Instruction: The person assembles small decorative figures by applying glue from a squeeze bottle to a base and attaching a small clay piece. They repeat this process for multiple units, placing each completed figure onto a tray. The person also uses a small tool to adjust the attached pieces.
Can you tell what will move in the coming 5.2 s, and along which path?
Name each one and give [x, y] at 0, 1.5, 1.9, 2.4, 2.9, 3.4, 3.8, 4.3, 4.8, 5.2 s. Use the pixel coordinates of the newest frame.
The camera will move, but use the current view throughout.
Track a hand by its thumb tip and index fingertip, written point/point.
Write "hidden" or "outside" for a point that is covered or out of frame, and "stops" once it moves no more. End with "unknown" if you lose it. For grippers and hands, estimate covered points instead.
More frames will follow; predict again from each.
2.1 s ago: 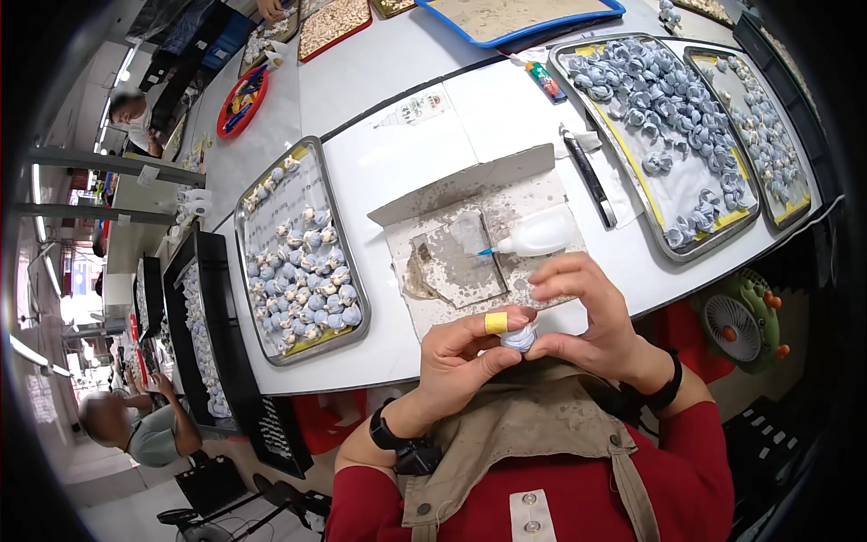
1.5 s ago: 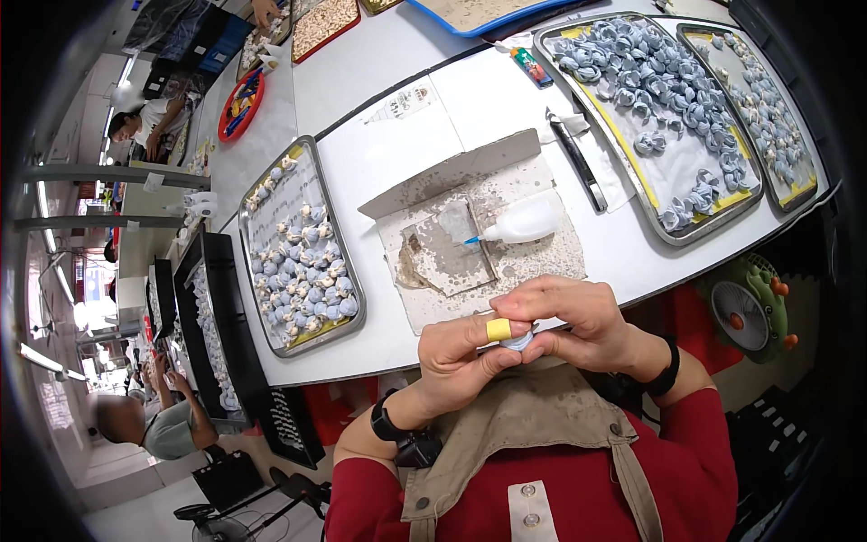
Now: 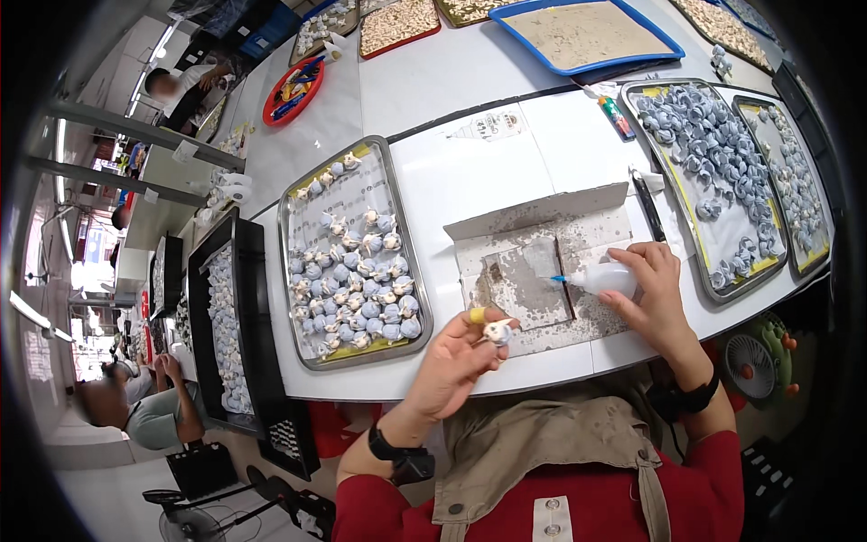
white squeeze glue bottle with blue tip: [603, 279] [639, 350] [628, 351] [633, 346] [628, 302] [610, 293] stops
small blue and white figure: [497, 332] [550, 342] [550, 345] [550, 343] [544, 339] [576, 361] [580, 340] [570, 343] [571, 346] [588, 362]
small blue clay cap: hidden hidden hidden hidden hidden hidden [679, 259] [584, 349] [571, 345] [587, 359]
left hand: [492, 343]/[497, 313] [556, 356]/[545, 322] [558, 360]/[547, 327] [554, 356]/[542, 328] [539, 347]/[535, 324] [570, 369]/[573, 342] [582, 353]/[580, 317] [569, 353]/[569, 317] [571, 360]/[575, 327] [581, 374]/[590, 339]
right hand: [607, 293]/[617, 255] [625, 357]/[647, 333] [614, 359]/[637, 336] [620, 354]/[642, 331] [624, 306]/[638, 288] [714, 211]/[717, 189] [668, 276]/[689, 249] [584, 360]/[592, 334] [588, 357]/[593, 351] [592, 377]/[595, 324]

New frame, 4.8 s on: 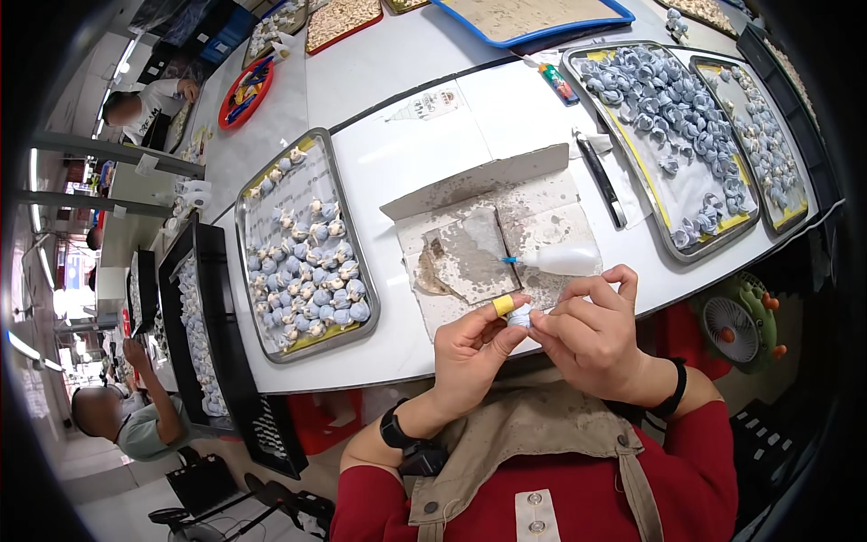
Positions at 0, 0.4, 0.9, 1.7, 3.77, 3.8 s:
white squeeze glue bottle with blue tip: [562, 260] [562, 260] [562, 260] [562, 260] [592, 318] [592, 318]
small blue and white figure: [520, 317] [538, 332] [548, 347] [300, 156] hidden hidden
small blue clay cap: [520, 316] [537, 329] [548, 348] hidden hidden hidden
left hand: [522, 332]/[524, 297] [532, 346]/[539, 308] [539, 364]/[545, 336] [303, 161]/[293, 163] [503, 328]/[493, 300] [503, 328]/[493, 299]
right hand: [540, 327]/[543, 320] [542, 348]/[538, 291] [550, 367]/[541, 317] [577, 298]/[568, 276] [580, 327]/[600, 302] [580, 327]/[599, 302]

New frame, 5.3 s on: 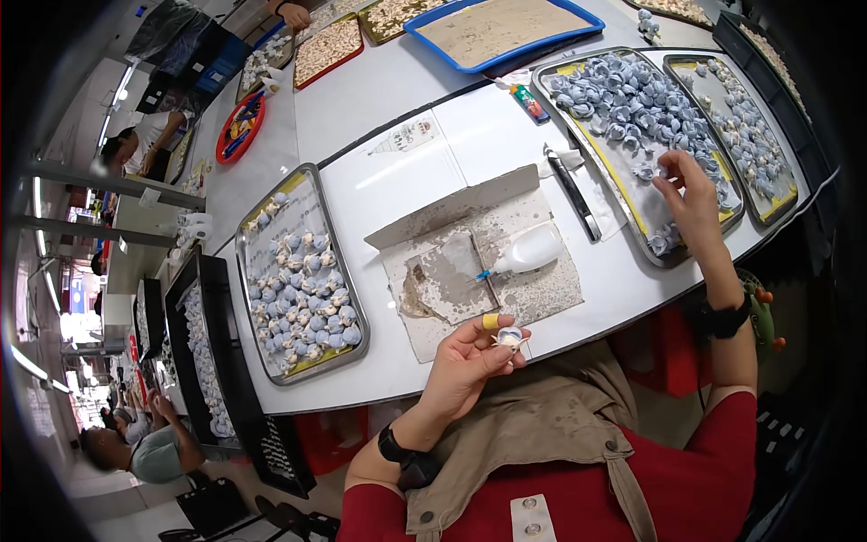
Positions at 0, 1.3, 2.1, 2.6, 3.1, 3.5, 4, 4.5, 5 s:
white squeeze glue bottle with blue tip: [528, 252] [528, 252] [528, 252] [528, 252] [528, 252] [533, 258] [570, 323] [553, 337] [554, 332]
small blue and white figure: [509, 339] [501, 347] [522, 366] [268, 228] hidden hidden hidden hidden hidden
small blue and white figure: hidden hidden hidden hidden [277, 187] [433, 312] [478, 333] stops
small blue clay cap: [660, 172] [498, 346] [522, 368] [268, 228] hidden hidden hidden hidden hidden
left hand: [505, 349]/[510, 318] [498, 359]/[501, 326] [517, 382]/[526, 351] [278, 223]/[263, 223] [284, 190]/[278, 179] [428, 323]/[428, 293] [488, 348]/[473, 315] stops
right hand: [658, 182]/[662, 163] [516, 355]/[521, 343] [525, 381]/[516, 341] [526, 333]/[513, 308] [554, 278]/[547, 266] [539, 272]/[544, 231] [560, 333]/[577, 305] [538, 347]/[560, 321] [541, 342]/[565, 317]

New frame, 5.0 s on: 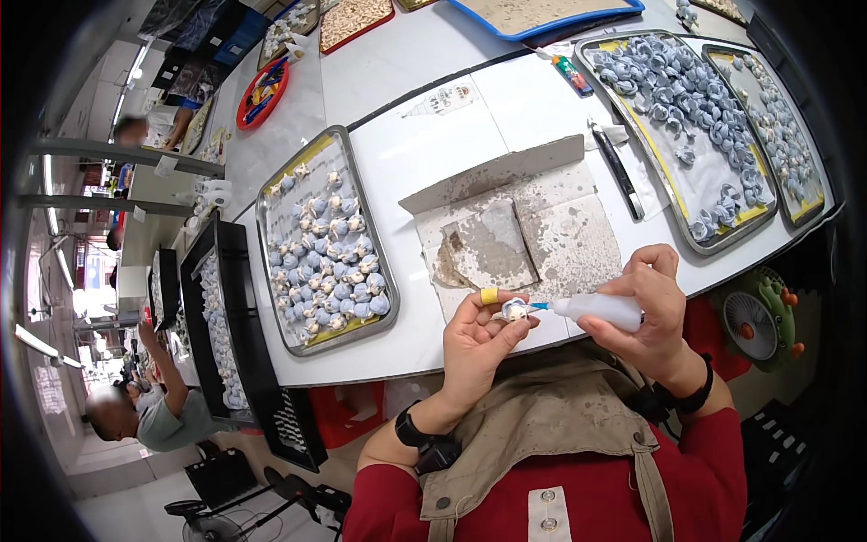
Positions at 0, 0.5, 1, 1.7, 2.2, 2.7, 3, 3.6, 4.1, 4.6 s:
white squeeze glue bottle with blue tip: [600, 310] [583, 242] stops
small blue and white figure: [515, 312] [504, 333] [538, 324] [539, 305] [530, 310] [541, 307] [543, 314] [561, 335] [568, 345] [325, 188]
small blue clay cap: hidden hidden [689, 131] [590, 304] [541, 315] [541, 308] [543, 314] [560, 336] [568, 346] [322, 190]
left hand: [521, 323]/[509, 294] [473, 328]/[512, 315] [525, 323]/[536, 304] [520, 304]/[535, 283] [527, 319]/[526, 283] [545, 324]/[537, 277] [541, 331]/[541, 293] [555, 359]/[556, 320] [567, 362]/[571, 333] [337, 185]/[316, 178]
right hand: [583, 320]/[609, 295] [578, 249]/[593, 230] [691, 134]/[695, 123] [572, 331]/[586, 293] [544, 329]/[549, 305] [560, 319]/[562, 309] [561, 320]/[563, 310] [564, 358]/[551, 302] [570, 361]/[562, 321] [559, 329]/[544, 295]

